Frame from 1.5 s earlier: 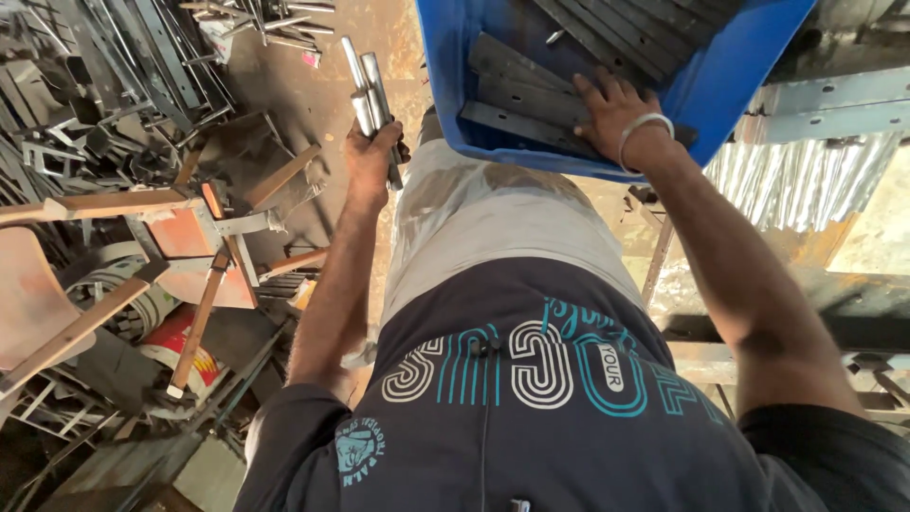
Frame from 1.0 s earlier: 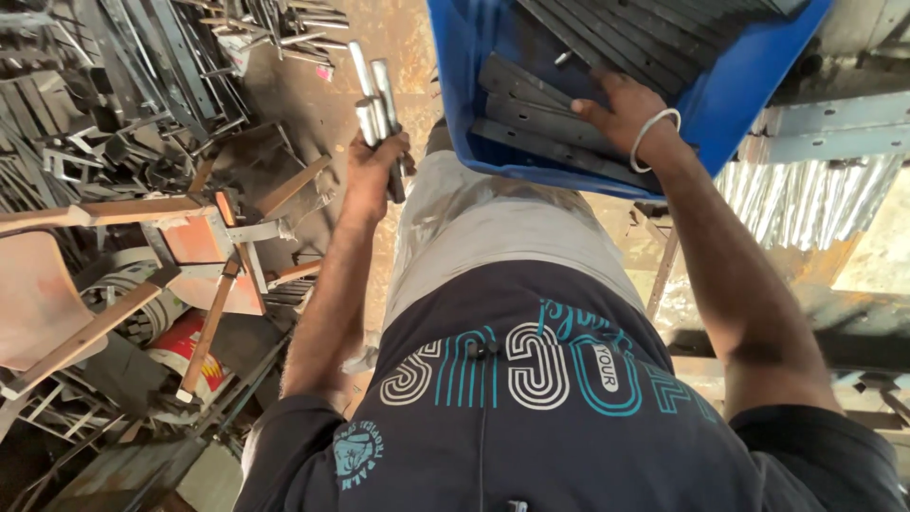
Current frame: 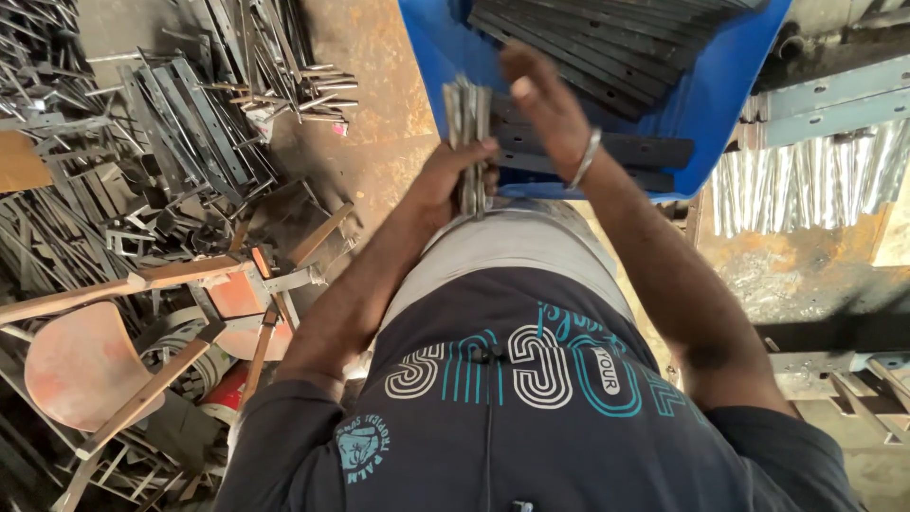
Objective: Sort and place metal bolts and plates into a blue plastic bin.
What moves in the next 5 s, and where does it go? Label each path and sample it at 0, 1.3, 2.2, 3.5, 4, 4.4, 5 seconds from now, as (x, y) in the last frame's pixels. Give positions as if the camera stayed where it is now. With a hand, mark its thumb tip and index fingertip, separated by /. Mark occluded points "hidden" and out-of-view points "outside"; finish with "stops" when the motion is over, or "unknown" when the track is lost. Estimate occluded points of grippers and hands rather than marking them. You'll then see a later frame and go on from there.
bundle of steel rods: (469, 145) (384, 122) (396, 120) (413, 114) (491, 116) (498, 116) (491, 127)
steel rod: hidden (621, 191) (608, 222) (597, 159) (587, 135) hidden hidden
steel rod: hidden (610, 121) (610, 121) (610, 121) (610, 121) (610, 121) (636, 130)
left hand: (491, 146)/(487, 138) (408, 111)/(401, 113) (421, 107)/(416, 111) (437, 101)/(433, 102) (514, 102)/(515, 106) (518, 109)/(519, 108) (507, 111)/(510, 110)
right hand: (521, 86)/(513, 53) (655, 173)/(653, 154) (650, 232)/(654, 231) (588, 165)/(594, 177) (593, 174)/(587, 191) (580, 147)/(592, 156) (625, 144)/(632, 148)

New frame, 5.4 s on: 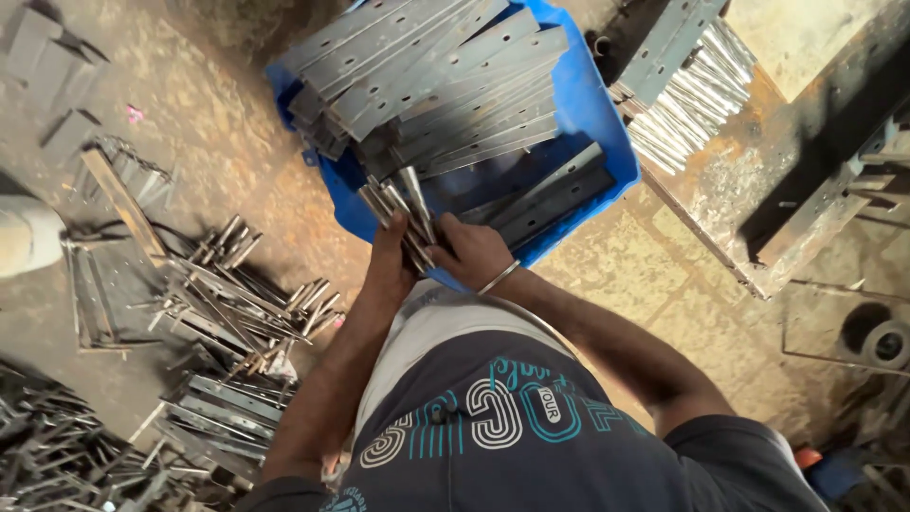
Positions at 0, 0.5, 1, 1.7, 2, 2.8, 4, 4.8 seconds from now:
bundle of steel rods: (398, 228) (457, 207) (460, 206) (425, 212) (449, 161) outside (468, 12) (473, 6)
left hand: (397, 213)/(415, 212) (432, 208)/(433, 207) (442, 213)/(440, 208) (434, 200)/(428, 196) (448, 186)/(425, 168) (382, 228)/(349, 207) (336, 276)/(308, 269) (333, 286)/(303, 279)
right hand: (431, 246)/(446, 232) (460, 245)/(473, 231) (450, 264)/(454, 248) (452, 217)/(451, 201) (433, 182)/(427, 171) (469, 16)/outside (485, 33)/outside (504, 20)/outside

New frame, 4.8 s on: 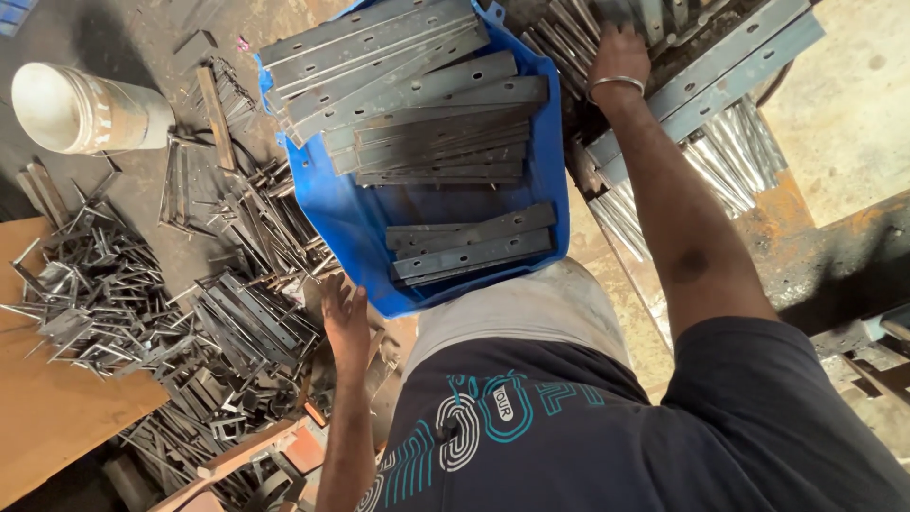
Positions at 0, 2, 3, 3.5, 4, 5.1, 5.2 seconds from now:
bundle of steel rods: (572, 50) (619, 67) stops
left hand: (362, 289)/(338, 273) (400, 276)/(366, 263) (405, 272)/(371, 260) (415, 274)/(379, 262) (432, 261)/(395, 253) (438, 188)/(451, 182) (441, 188)/(444, 182)
right hand: (607, 55)/(610, 34) (624, 58)/(647, 39) (607, 83)/(634, 54) (615, 63)/(658, 27) (516, 219)/(526, 188) (504, 215)/(513, 191) (498, 217)/(498, 184)

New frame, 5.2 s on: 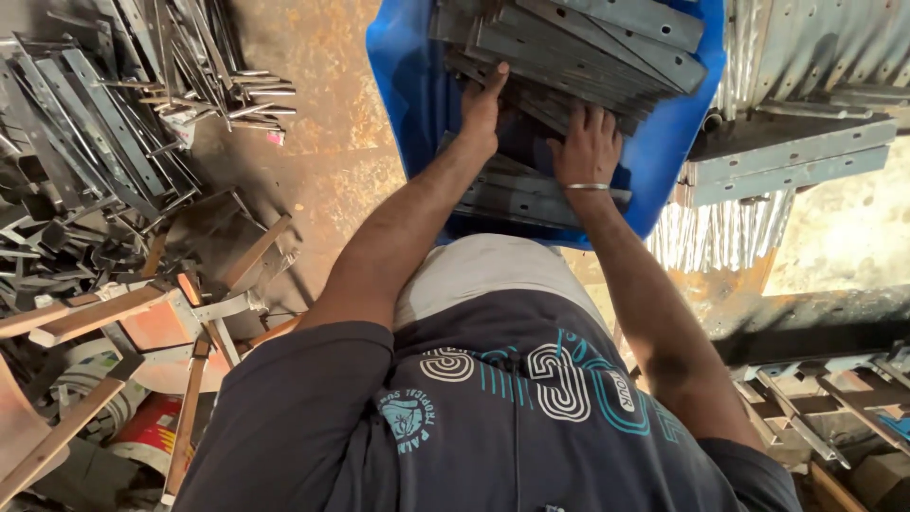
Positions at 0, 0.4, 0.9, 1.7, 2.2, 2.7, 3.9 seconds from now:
steel rod: hidden hidden (535, 143) (538, 157) (540, 163) (710, 114) hidden
few flat steel plates: (533, 102) (529, 107) (522, 100) (531, 96) (528, 100) (516, 102) (493, 141)
stack of flat steel plates: (555, 78) (546, 78) (538, 73) (541, 73) (544, 81) (540, 78) (559, 42)
left hand: (506, 71)/(491, 68) (503, 74)/(493, 76) (509, 63)/(517, 68) (503, 57)/(511, 60) (504, 64)/(506, 65) (489, 67)/(494, 68) (469, 119)/(471, 112)
right hand: (551, 141)/(580, 106) (575, 109)/(580, 90) (573, 122)/(573, 102) (548, 160)/(548, 152) (553, 158)/(552, 158) (720, 145)/(729, 150) (559, 163)/(582, 92)

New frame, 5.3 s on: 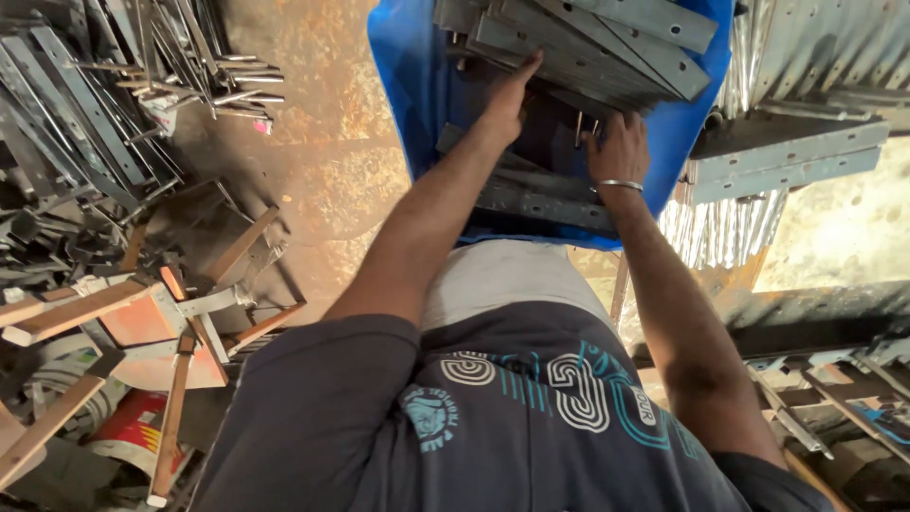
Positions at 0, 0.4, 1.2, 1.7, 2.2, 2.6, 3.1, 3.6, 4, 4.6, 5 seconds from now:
stack of flat steel plates: (555, 78) (544, 76) (507, 111) (500, 100) (492, 94) (484, 87) (496, 83) (497, 95) (508, 79) (499, 8) (512, 46)
left hand: (540, 61)/(533, 58) (544, 52)/(548, 42) (496, 94)/(501, 92) (499, 90)/(490, 110) (491, 92)/(493, 91) (494, 97)/(489, 90) (515, 88)/(520, 84) (515, 108)/(522, 107) (528, 118)/(510, 99) (507, 66)/(465, 17) (535, 89)/(493, 40)
right hand: (586, 135)/(609, 120) (581, 140)/(600, 116) (561, 147)/(583, 110) (541, 163)/(564, 100) (540, 154)/(548, 98) (529, 160)/(542, 84) (552, 161)/(557, 79) (542, 170)/(547, 94) (539, 166)/(537, 94) (463, 79)/(477, 26) (497, 55)/(483, 53)

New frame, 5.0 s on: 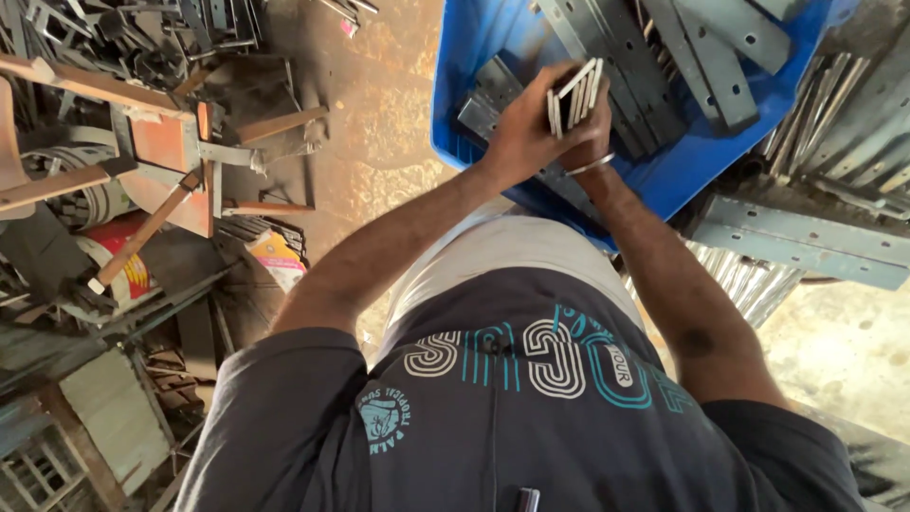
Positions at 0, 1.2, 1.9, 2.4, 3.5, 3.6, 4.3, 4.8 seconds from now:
stack of flat steel plates: (574, 100) (571, 189) (610, 204) stops
few dark steel plates: (619, 78) (619, 78) (632, 76) (630, 84) (588, 159) (589, 155) (583, 157) (586, 166)
single dark steel plate: hidden hidden hidden hidden (635, 101) (635, 101) (624, 69) (623, 104)
left hand: (599, 131)/(577, 66) (585, 184)/(585, 159) (568, 207)/(585, 171) (568, 207)/(582, 173) (626, 185)/(626, 168) (639, 168)/(637, 142) (583, 208)/(596, 163) (581, 201)/(605, 157)
right hand: (580, 78)/(567, 70) (548, 221)/(564, 192) (632, 138)/(692, 80) (638, 146)/(684, 100) (623, 218)/(644, 175) (618, 227)/(639, 181) (626, 141)/(663, 109) (659, 164)/(659, 145)

